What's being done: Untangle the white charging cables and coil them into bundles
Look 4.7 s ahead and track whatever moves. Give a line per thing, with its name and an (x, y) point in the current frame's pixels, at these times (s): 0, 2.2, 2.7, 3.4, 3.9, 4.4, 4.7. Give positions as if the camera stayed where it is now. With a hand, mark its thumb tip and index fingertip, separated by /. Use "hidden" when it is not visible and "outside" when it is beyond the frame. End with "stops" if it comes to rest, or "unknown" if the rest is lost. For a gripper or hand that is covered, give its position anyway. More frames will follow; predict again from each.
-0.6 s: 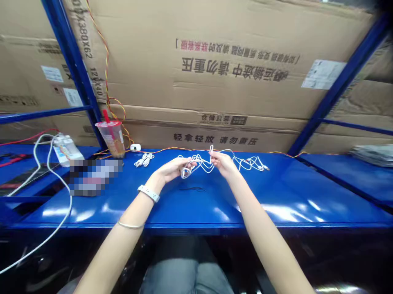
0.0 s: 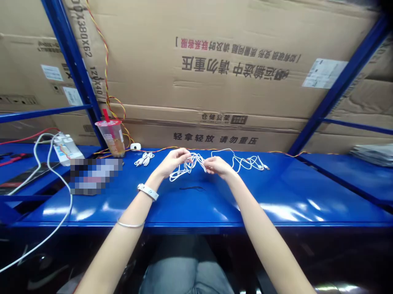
white charging cable: (191, 163) (232, 166) (227, 160) (222, 162) stops
left hand: (191, 154)/(191, 158) (153, 143)/(153, 143) (169, 154)/(169, 154) (183, 148)/(178, 151) (173, 150)/(176, 153) (155, 152)/(153, 152) (150, 157)/(149, 158)

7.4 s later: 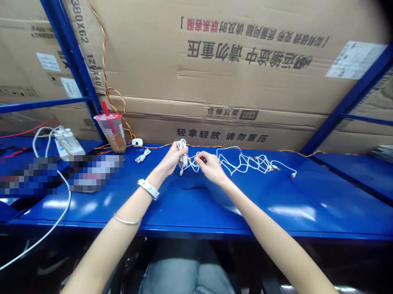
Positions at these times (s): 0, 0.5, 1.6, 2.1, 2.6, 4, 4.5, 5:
white charging cable: (182, 153) (172, 150) (185, 158) (185, 162) (189, 173) (192, 182) (192, 184) (193, 187)
black twist tie: (192, 157) (192, 150) (196, 152) (197, 171) (198, 187) stops
left hand: (189, 148)/(184, 146) (186, 144)/(182, 144) (188, 159)/(185, 162) (190, 171)/(187, 173) (191, 186)/(189, 187) (191, 188)/(190, 190) (190, 187)/(191, 189) (186, 187)/(191, 191)
right hand: (195, 157)/(196, 162) (202, 151)/(204, 158) (204, 157)/(204, 159) (204, 168)/(205, 171) (207, 188)/(209, 189) (201, 189)/(200, 190) (205, 187)/(202, 191) (207, 188)/(204, 191)

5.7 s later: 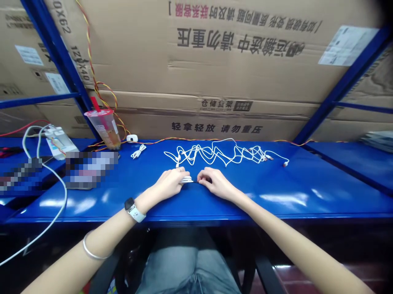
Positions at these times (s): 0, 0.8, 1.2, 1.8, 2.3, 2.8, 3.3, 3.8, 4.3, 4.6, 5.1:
white charging cable: (187, 179) (184, 177) (181, 175) (179, 176) (184, 177) (181, 174) (181, 175) (181, 176) (183, 178) (182, 179) (181, 181)
left hand: (181, 180)/(187, 182) (186, 180)/(187, 181) (187, 179)/(188, 178) (185, 180)/(185, 179) (193, 182)/(191, 184) (192, 176)/(190, 183) (192, 176)/(190, 183) (191, 177)/(186, 185) (186, 178)/(181, 185) stops
right hand: (202, 180)/(198, 182) (201, 180)/(198, 181) (205, 178)/(201, 177) (207, 179)/(206, 182) (207, 176)/(206, 179) (206, 176)/(203, 170) (198, 179)/(198, 180) (198, 178)/(196, 182) (197, 179)/(197, 185) (199, 181)/(201, 185) (198, 184)/(200, 188)

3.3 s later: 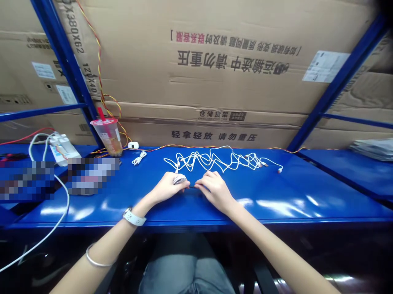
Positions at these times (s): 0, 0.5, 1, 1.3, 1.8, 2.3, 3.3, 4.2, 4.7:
white charging cable: (180, 180) (180, 181) (181, 184) (180, 185) (181, 186) (171, 172) (186, 162) (185, 161) (188, 158)
left hand: (191, 182)/(188, 189) (190, 183)/(185, 191) (185, 184)/(180, 191) (187, 186)/(182, 192) (185, 187)/(182, 193) (181, 174)/(181, 176) (184, 149)/(194, 154) (181, 149)/(190, 153) (181, 150)/(188, 152)
right hand: (196, 184)/(197, 186) (196, 184)/(195, 188) (195, 185)/(195, 190) (197, 187)/(199, 191) (196, 189)/(198, 193) (199, 183)/(199, 186) (192, 168)/(191, 167) (191, 171)/(192, 167) (200, 162)/(200, 160)

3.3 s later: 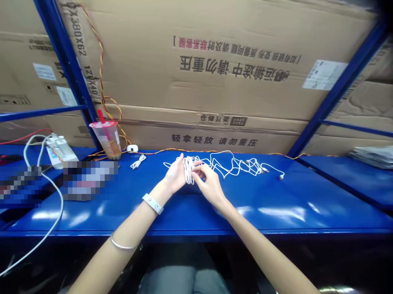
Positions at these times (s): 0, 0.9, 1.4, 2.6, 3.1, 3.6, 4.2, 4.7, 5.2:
white charging cable: (189, 170) (185, 170) (188, 167) (239, 162) (230, 166) (226, 166) stops
white charging cable: (138, 162) (138, 162) (138, 162) (138, 162) (138, 162) (139, 158) (157, 149) (185, 158) (188, 162)
left hand: (184, 154)/(195, 159) (181, 154)/(190, 158) (181, 155)/(189, 157) (167, 150)/(166, 149) (172, 162)/(172, 159) (143, 156)/(142, 155) (163, 152)/(160, 151) (190, 164)/(187, 161) (191, 168)/(189, 163)
right hand: (193, 174)/(192, 173) (191, 177)/(192, 173) (201, 168)/(201, 165) (320, 158)/(329, 157) (285, 175)/(289, 175) unknown

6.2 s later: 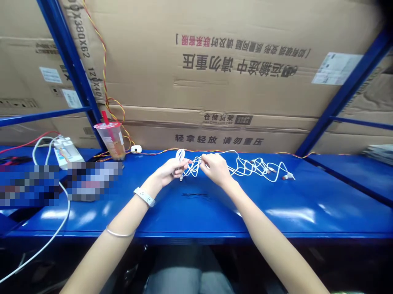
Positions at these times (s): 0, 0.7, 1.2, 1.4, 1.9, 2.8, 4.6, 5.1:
white charging cable: (180, 162) (191, 184) (191, 188) (189, 182) (184, 169) (190, 170) (218, 149) (234, 160)
black twist tie: (195, 161) (201, 194) (201, 195) (201, 195) (195, 194) stops
left hand: (191, 161)/(193, 164) (194, 195)/(195, 196) (193, 200)/(188, 195) (194, 194)/(189, 188) (183, 156)/(193, 164) (188, 162)/(195, 162) (124, 151)/(123, 145) (127, 146)/(127, 141)
right hand: (203, 161)/(204, 166) (210, 196)/(213, 201) (211, 202)/(213, 202) (212, 200)/(216, 200) (201, 173)/(199, 177) (190, 172)/(185, 171) (310, 157)/(307, 158) (358, 167)/(355, 166)

